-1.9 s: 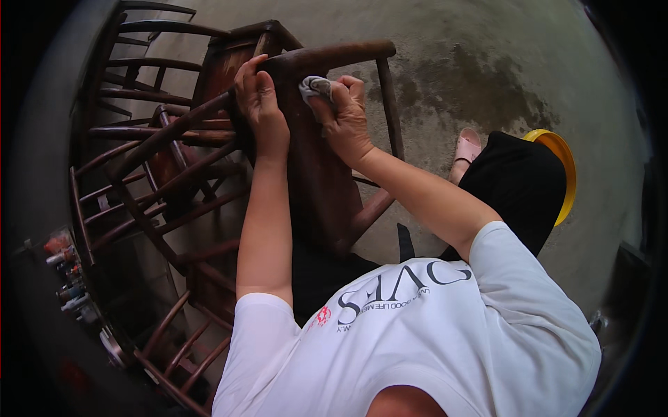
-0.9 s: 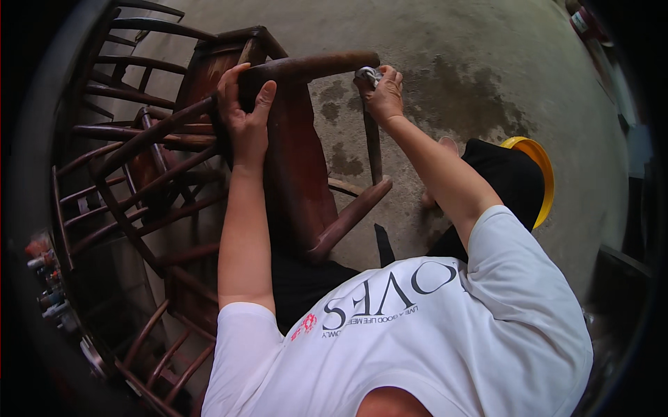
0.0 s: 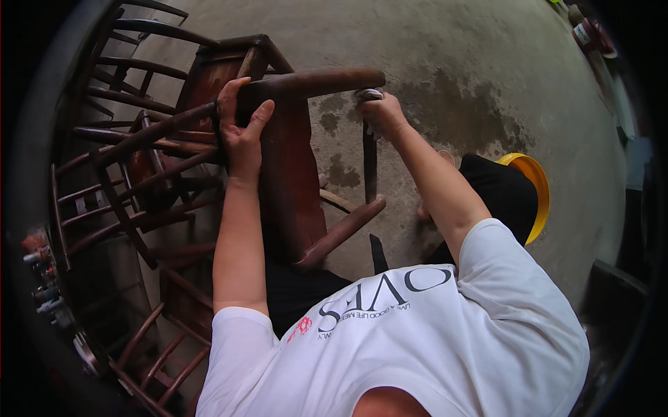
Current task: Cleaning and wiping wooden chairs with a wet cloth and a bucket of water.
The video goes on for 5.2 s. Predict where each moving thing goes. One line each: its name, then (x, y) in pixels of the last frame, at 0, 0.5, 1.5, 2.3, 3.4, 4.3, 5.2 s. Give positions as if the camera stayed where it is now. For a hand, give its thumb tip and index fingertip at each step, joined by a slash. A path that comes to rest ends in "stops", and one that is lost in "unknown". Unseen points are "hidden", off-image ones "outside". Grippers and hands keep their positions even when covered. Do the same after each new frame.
dark wooden chair: (277, 175) (277, 174) (275, 180) (273, 179) (272, 183) (265, 185) (271, 179)
crumpled white-grey cloth: (368, 98) (366, 96) (365, 138) (360, 119) (356, 137) (381, 116) (366, 98)
left hand: (270, 105)/(249, 84) (264, 103)/(246, 82) (274, 92)/(256, 72) (279, 98)/(253, 73) (278, 101)/(252, 76) (270, 111)/(245, 82) (274, 106)/(249, 76)
right hand: (358, 107)/(360, 103) (351, 100)/(361, 99) (359, 154)/(366, 128) (360, 135)/(355, 123) (358, 142)/(363, 137) (380, 108)/(388, 117) (367, 104)/(371, 102)

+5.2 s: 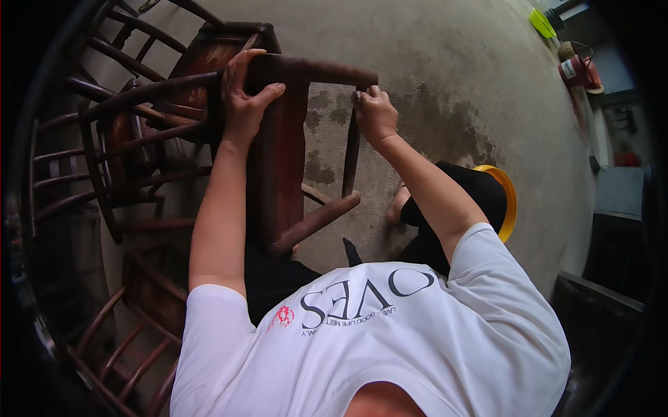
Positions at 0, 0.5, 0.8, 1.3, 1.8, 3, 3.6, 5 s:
dark wooden chair: (266, 156) (264, 155) (265, 156) (265, 158) (266, 155) (264, 160) (266, 159) (286, 165)
crumpled white-grey cloth: (358, 98) (361, 154) (348, 199) (356, 193) (337, 206) (346, 202) (343, 211) (455, 129)
left hand: (282, 86)/(266, 54) (280, 85)/(264, 55) (282, 86)/(266, 55) (281, 86)/(263, 57) (279, 85)/(263, 57) (277, 83)/(264, 53) (281, 84)/(265, 55) (297, 146)/(285, 102)
right hand: (359, 104)/(362, 103) (361, 153)/(364, 152) (348, 191)/(351, 186) (358, 192)/(358, 188) (347, 195)/(349, 197) (349, 202)/(344, 197) (344, 197)/(343, 198) (464, 113)/(440, 99)

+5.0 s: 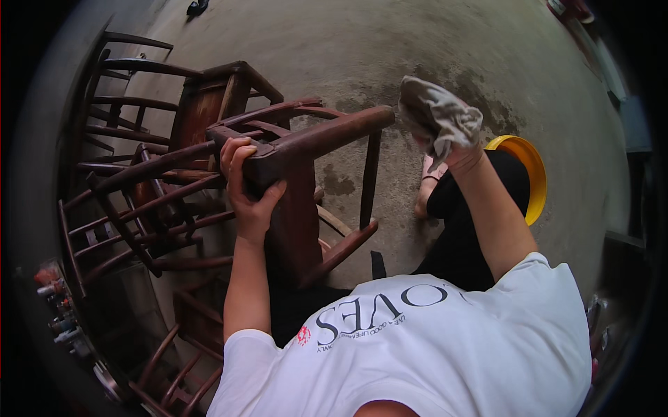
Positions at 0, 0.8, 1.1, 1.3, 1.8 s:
dark wooden chair: (277, 203) (268, 199) (278, 192) (288, 160) (296, 119)
crumpled white-grey cloth: (438, 117) (312, 114) (357, 44) (411, 56) (423, 85)
left hand: (283, 182)/(257, 148) (299, 187)/(277, 155) (306, 143)/(282, 110) (316, 85)/(289, 57) (349, 112)/(330, 89)
right hand: (444, 95)/(413, 89) (318, 119)/(311, 106) (351, 32)/(355, 32) (415, 36)/(399, 40) (432, 65)/(413, 61)

